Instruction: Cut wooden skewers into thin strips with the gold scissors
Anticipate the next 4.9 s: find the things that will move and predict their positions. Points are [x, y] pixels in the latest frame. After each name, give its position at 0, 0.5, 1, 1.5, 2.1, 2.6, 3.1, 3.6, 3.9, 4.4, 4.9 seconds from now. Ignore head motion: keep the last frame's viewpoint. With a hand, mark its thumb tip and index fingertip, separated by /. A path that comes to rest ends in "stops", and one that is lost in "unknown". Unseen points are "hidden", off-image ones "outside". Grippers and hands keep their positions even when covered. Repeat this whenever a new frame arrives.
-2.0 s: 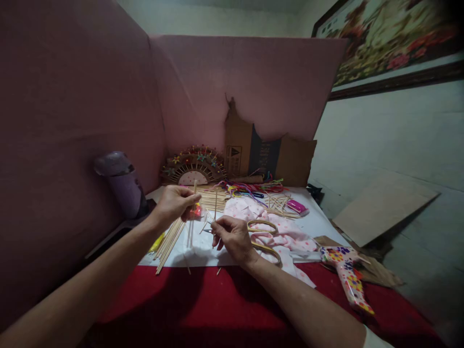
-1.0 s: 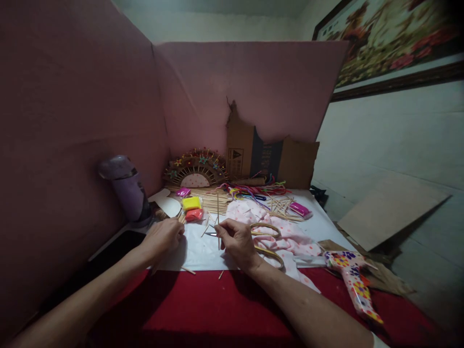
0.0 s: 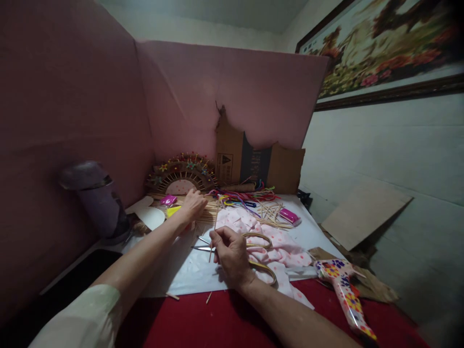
short wooden stick: [214, 232] [220, 227] [235, 217] [216, 228] [210, 234] [206, 241] [208, 238] [207, 238] stops
wooden skewer: hidden hidden [213, 200] [213, 206] [206, 208] [203, 200] [207, 198] [203, 201] stops
left hand: [204, 204]/[205, 205] [207, 206]/[206, 208] [216, 202]/[222, 204] [206, 232]/[217, 231] [199, 221]/[199, 205] [209, 233]/[212, 234] [210, 232]/[213, 231] [208, 232]/[211, 231] [208, 232]/[211, 233] [206, 220]/[209, 217] [209, 220]/[213, 220]
right hand: [212, 231]/[213, 243] [217, 225]/[218, 237] [230, 217]/[228, 229] [214, 229]/[217, 238] [206, 247]/[209, 251] [208, 251]/[209, 256] [216, 248]/[210, 253] [216, 252]/[208, 257] [212, 251]/[208, 255] [209, 254]/[207, 259] [211, 254]/[208, 260]

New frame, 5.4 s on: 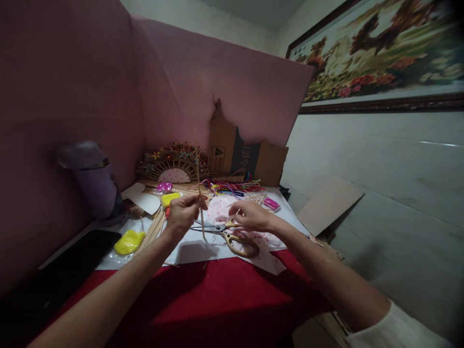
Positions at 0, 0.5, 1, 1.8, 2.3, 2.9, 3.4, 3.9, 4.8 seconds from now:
gold-handled scissors: [229, 234] [225, 231] [247, 208] [243, 219] [243, 229] [239, 230] [240, 236] [242, 239] [241, 245]
short wooden stick: [202, 218] [201, 221] [202, 218] [196, 244] [190, 250] [185, 247] [185, 245] hidden hidden
wooden skewer: [199, 191] [199, 193] [203, 191] [213, 217] [210, 227] [205, 228] [205, 226] [211, 226] [211, 228]
left hand: [207, 198]/[207, 206] [205, 200]/[206, 203] [207, 201]/[209, 203] [222, 215]/[220, 223] [219, 224]/[221, 231] [218, 223]/[218, 230] [217, 221]/[215, 231] [216, 226]/[209, 240] [205, 234]/[208, 238]
right hand: [235, 218]/[230, 219] [236, 238]/[226, 223] [256, 218]/[251, 206] [249, 235]/[244, 234] [245, 241]/[239, 241] [240, 243]/[236, 242] [231, 251]/[237, 249] [231, 255]/[238, 250] [229, 255]/[239, 252]

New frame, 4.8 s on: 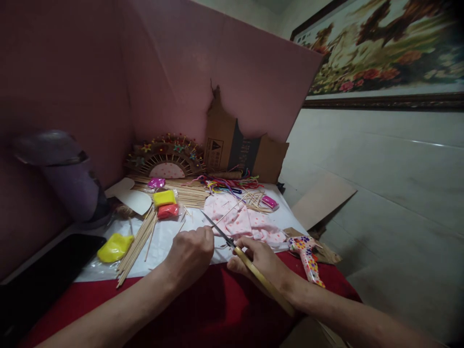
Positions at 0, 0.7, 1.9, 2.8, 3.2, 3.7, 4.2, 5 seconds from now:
gold-handled scissors: [241, 254] [229, 229] [237, 227] stops
short wooden stick: hidden [175, 226] hidden [183, 242] [190, 233] [186, 229] [192, 224] [206, 213]
wooden skewer: [207, 232] [186, 204] [203, 223] [184, 240] [190, 233] [186, 229] [190, 221] [139, 241]
left hand: [201, 240]/[203, 243] [190, 201]/[190, 212] [203, 222]/[199, 238] [207, 217]/[208, 227] [200, 206]/[205, 209] [185, 195]/[188, 196] [201, 212]/[201, 217] [156, 216]/[146, 225]
right hand: [227, 264]/[238, 260] [228, 241]/[233, 227] [215, 217]/[220, 218] [234, 194]/[231, 198] [250, 193]/[243, 194] [202, 206]/[202, 216] [207, 215]/[206, 224] [209, 213]/[209, 223]

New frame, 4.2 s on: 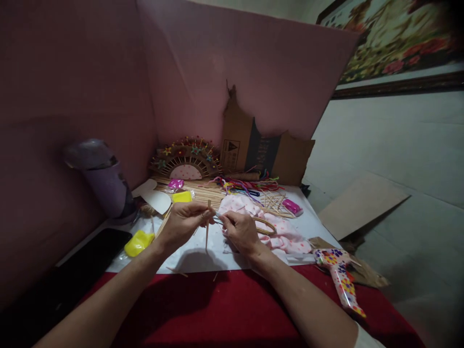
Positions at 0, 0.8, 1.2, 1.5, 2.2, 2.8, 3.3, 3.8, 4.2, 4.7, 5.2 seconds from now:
short wooden stick: [207, 226] [222, 215] [228, 210] [231, 207] [238, 204] [237, 201] [222, 218] [218, 219] [215, 223] stops
wooden skewer: [205, 222] [160, 237] hidden hidden hidden hidden hidden hidden hidden hidden hidden
wooden skewer: hidden hidden hidden hidden [216, 187] [235, 182] [236, 183] [222, 183] [218, 182] [217, 182] [214, 186]
left hand: [216, 214]/[216, 219] [175, 215]/[166, 223] [213, 200]/[203, 209] [215, 184]/[215, 188] [216, 188]/[220, 190] [224, 220]/[235, 227] [217, 214]/[215, 201] [221, 223]/[221, 224] [216, 219]/[217, 224] [220, 213]/[224, 213] [220, 208]/[220, 209]
right hand: [223, 217]/[222, 226] [225, 215]/[225, 225] [213, 227]/[212, 227] [225, 210]/[226, 220] [235, 203]/[235, 214] [233, 213]/[230, 215] [219, 222]/[222, 223] [213, 235]/[211, 231] [217, 233]/[214, 237] [216, 232]/[211, 236] [213, 231]/[212, 237]

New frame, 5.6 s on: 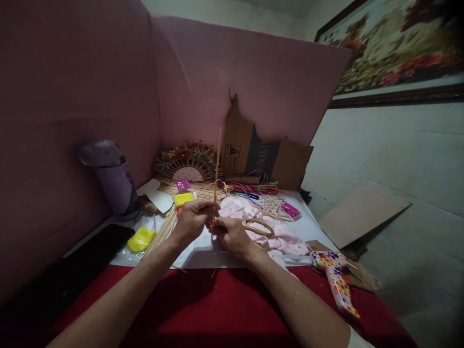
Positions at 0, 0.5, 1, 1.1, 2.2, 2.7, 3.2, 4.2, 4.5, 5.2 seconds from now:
gold-handled scissors: [248, 232] [248, 232] [248, 232] [248, 232] [249, 223] [266, 235] [253, 236] [251, 241] [254, 239] [252, 244]
short wooden stick: [213, 221] [212, 219] [212, 222] [212, 222] [200, 245] [192, 259] [191, 258] [196, 243] [199, 242] hidden
wooden skewer: [216, 185] [214, 184] [216, 187] [217, 185] [206, 210] [210, 224] [212, 227] [216, 223] [219, 223] [218, 226]
left hand: [218, 210]/[218, 214] [217, 209]/[217, 211] [219, 210]/[220, 215] [219, 210]/[218, 217] [211, 209]/[213, 218] [216, 220]/[218, 229] [220, 225]/[220, 236] [219, 226]/[216, 238] [220, 226]/[219, 239] [218, 231]/[213, 245]
right hand: [212, 229]/[214, 236] [213, 235]/[211, 238] [212, 236]/[209, 237] [211, 236]/[206, 237] [255, 229]/[244, 206] [264, 254]/[264, 238] [248, 249]/[246, 239] [240, 261]/[246, 251] [245, 258]/[250, 252] [238, 259]/[252, 256]

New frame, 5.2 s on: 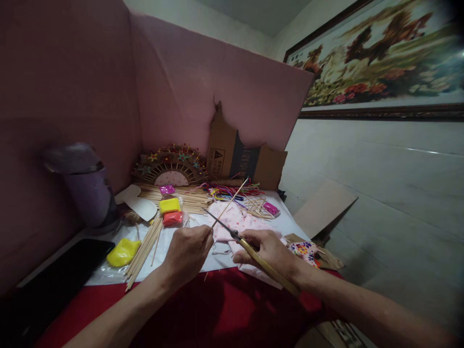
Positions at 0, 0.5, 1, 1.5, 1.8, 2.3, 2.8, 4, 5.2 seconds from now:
gold-handled scissors: [244, 244] [242, 243] [243, 235] [232, 241] stops
short wooden stick: hidden hidden hidden [188, 248] [190, 247] [193, 244] [196, 242] hidden [210, 220]
wooden skewer: [210, 230] [210, 230] [184, 209] [208, 223] [212, 226] [209, 228] [196, 241] [143, 252] hidden
left hand: [210, 235]/[206, 249] [204, 237]/[204, 245] [189, 213]/[188, 226] [211, 224]/[208, 236] [212, 229]/[203, 243] [209, 230]/[203, 246] [215, 230]/[211, 240] [169, 219]/[161, 229] [203, 198]/[204, 200]
right hand: [232, 259]/[244, 255] [230, 256]/[241, 256] [232, 250]/[244, 241] [229, 211]/[226, 209] [223, 215]/[228, 214] [220, 220]/[226, 222] [225, 211]/[227, 215] [222, 215]/[221, 221] [207, 228]/[207, 233]

